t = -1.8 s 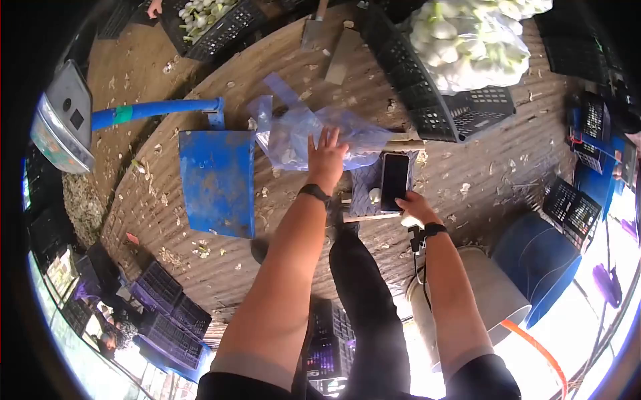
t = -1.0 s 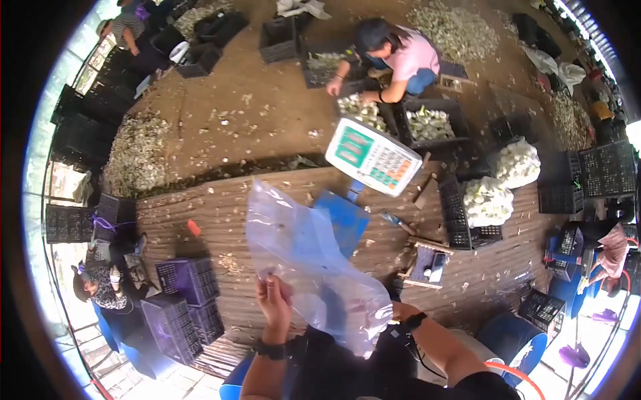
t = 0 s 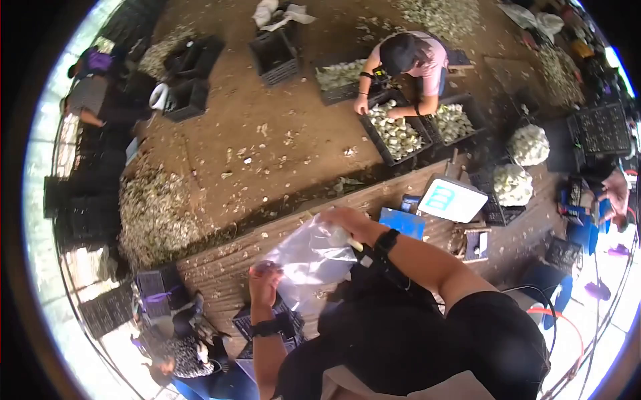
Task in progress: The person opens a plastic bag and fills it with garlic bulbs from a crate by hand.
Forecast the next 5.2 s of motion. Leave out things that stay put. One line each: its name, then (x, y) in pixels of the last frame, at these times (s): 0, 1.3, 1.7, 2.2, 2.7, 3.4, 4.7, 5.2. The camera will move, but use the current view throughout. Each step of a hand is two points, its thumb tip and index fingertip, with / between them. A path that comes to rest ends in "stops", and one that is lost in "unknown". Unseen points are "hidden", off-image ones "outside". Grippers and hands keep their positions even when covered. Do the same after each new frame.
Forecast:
translucent bluish plastic bag: (306, 258) (302, 31) (302, 2) outside (282, 4) (276, 27) (288, 10) (286, 16)
left hand: (273, 270)/(270, 263) (266, 31)/(270, 30) (262, 2)/(267, 1) outside (258, 9)/(258, 13) (269, 26)/(276, 17) (282, 8)/outside (284, 9)/(292, 10)
right hand: (323, 215)/(323, 223) (307, 40)/(314, 42) (312, 4)/(304, 8) outside outside (280, 16)/(294, 16) (293, 19)/(296, 25) (296, 23)/(300, 29)

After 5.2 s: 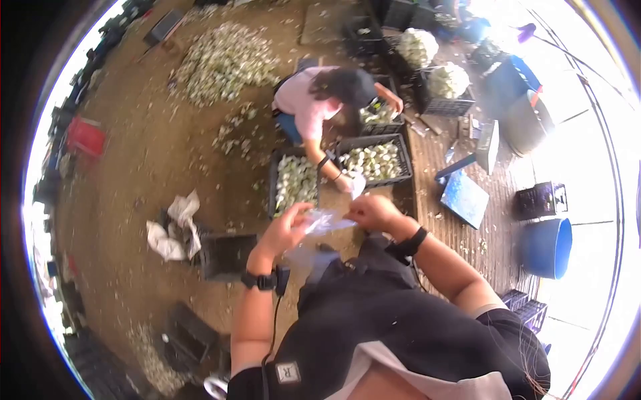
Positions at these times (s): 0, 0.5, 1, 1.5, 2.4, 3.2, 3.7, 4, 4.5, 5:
translucent bluish plastic bag: (320, 228) (328, 259) (330, 284) (336, 298) (325, 284) (308, 243) (327, 202) (340, 192) (363, 191) (382, 181)
left hand: (306, 227)/(312, 215) (314, 258)/(303, 238) (321, 282)/(315, 280) (329, 304)/(323, 304) (308, 290)/(309, 286) (294, 253)/(298, 251) (330, 220)/(321, 219) (355, 210)/(344, 202) (374, 204)/(373, 208) (391, 201)/(386, 203)
right hand: (347, 218)/(356, 217) (331, 226)/(344, 223) (313, 255)/(323, 245) (304, 274)/(312, 265) (275, 265)/(283, 265) (309, 233)/(308, 224) (337, 193)/(344, 186) (345, 203)/(347, 204) (376, 195)/(376, 198) (395, 188)/(392, 190)

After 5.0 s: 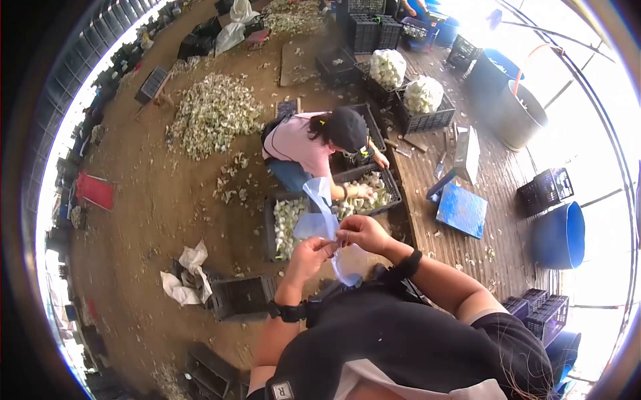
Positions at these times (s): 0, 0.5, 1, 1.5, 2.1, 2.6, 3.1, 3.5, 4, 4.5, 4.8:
translucent bluish plastic bag: (327, 228) (359, 219) (383, 200) (406, 203) (425, 201) (440, 197) (430, 228) (417, 216) (438, 207) (430, 202) (399, 190)
left hand: (336, 246)/(336, 247) (357, 232)/(352, 235) (378, 212)/(376, 220) (401, 208)/(396, 213) (426, 217)/(420, 208) (437, 216)/(430, 215) (424, 225)/(425, 221) (410, 223)/(411, 222) (431, 221)/(422, 211) (424, 205)/(421, 189) (381, 201)/(383, 181)
right hand: (338, 234)/(338, 235) (362, 245)/(358, 236) (391, 231)/(390, 226) (414, 226)/(411, 217) (432, 212)/(434, 212) (435, 196)/(433, 214) (432, 211)/(427, 214) (437, 204)/(433, 212) (426, 205)/(431, 215) (434, 190)/(423, 175) (398, 217)/(385, 193)

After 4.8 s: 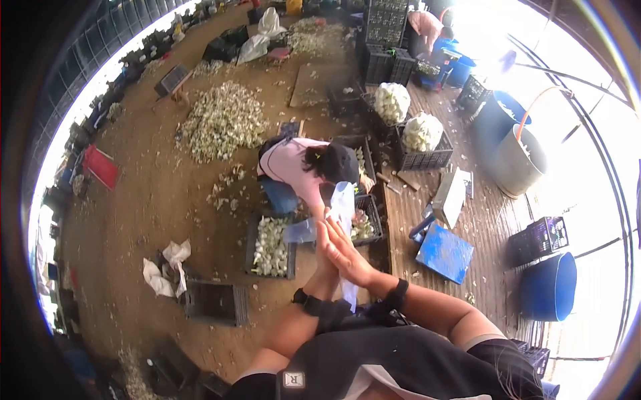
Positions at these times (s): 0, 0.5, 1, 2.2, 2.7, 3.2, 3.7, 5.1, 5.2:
translucent bluish plastic bag: (340, 222) (307, 234) (267, 217) (230, 201) (225, 202) (267, 225) (228, 212) (244, 215) (245, 210)
left hand: (321, 229)/(331, 212) (298, 245)/(312, 236) (247, 225)/(258, 211) (214, 198)/(237, 181) (220, 198)/(235, 183) (224, 194)/(243, 176) (231, 204)/(231, 179) (228, 206)/(236, 197) (233, 210)/(239, 199)
right hand: (328, 247)/(324, 223) (300, 238)/(300, 221) (250, 232)/(245, 214) (235, 202)/(233, 179) (219, 223)/(219, 198) (235, 187)/(238, 168) (219, 213)/(221, 195) (250, 182)/(244, 177) (252, 184)/(246, 178)

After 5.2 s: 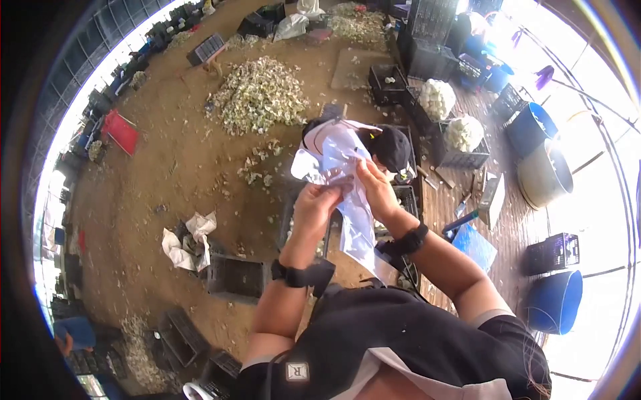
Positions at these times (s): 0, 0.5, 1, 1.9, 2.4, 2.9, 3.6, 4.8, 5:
translucent bluish plastic bag: (349, 190) (354, 185) (355, 209) (365, 226) (368, 233) (365, 228) (371, 223) (374, 222) (374, 217)
left hand: (338, 188)/(345, 177) (346, 183)/(353, 185) (355, 191)/(356, 191) (366, 210)/(363, 210) (362, 216)/(361, 210) (357, 211)/(355, 210) (373, 214)/(369, 208) (369, 215)/(365, 215) (368, 218)/(367, 218)
right hand: (360, 164)/(347, 156) (360, 168)/(356, 162) (360, 200)/(361, 196) (374, 212)/(374, 209) (374, 219)/(376, 218) stops

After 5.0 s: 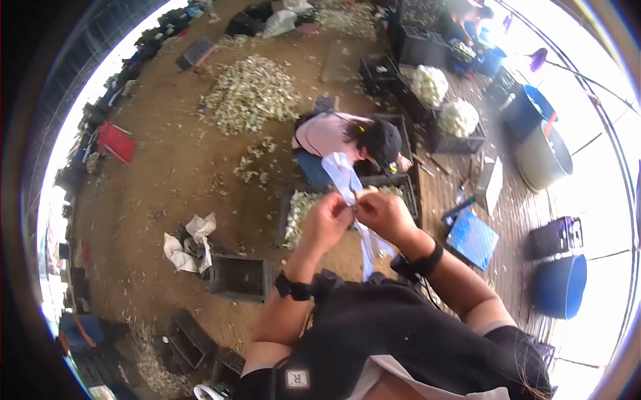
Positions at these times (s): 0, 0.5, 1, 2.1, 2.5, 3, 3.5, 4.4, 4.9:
translucent bluish plastic bag: (357, 208) (350, 206) (354, 191) (377, 214) (393, 218) (432, 225) (481, 243) (492, 248) (497, 256)
left hand: (350, 210)/(349, 209) (349, 199)/(348, 199) (355, 198)/(351, 200) (375, 207)/(377, 205) (389, 211)/(389, 209) (426, 214)/(421, 215) (482, 227)/(479, 226) (490, 245)/(488, 242) (494, 245)/(493, 245)
right hand: (359, 211)/(362, 205) (356, 209)/(360, 205) (357, 210)/(362, 204) (392, 213)/(389, 209) (403, 215)/(400, 212) (438, 223)/(438, 224) (490, 240)/(486, 242) (496, 249)/(493, 254) (501, 258)/(496, 262)

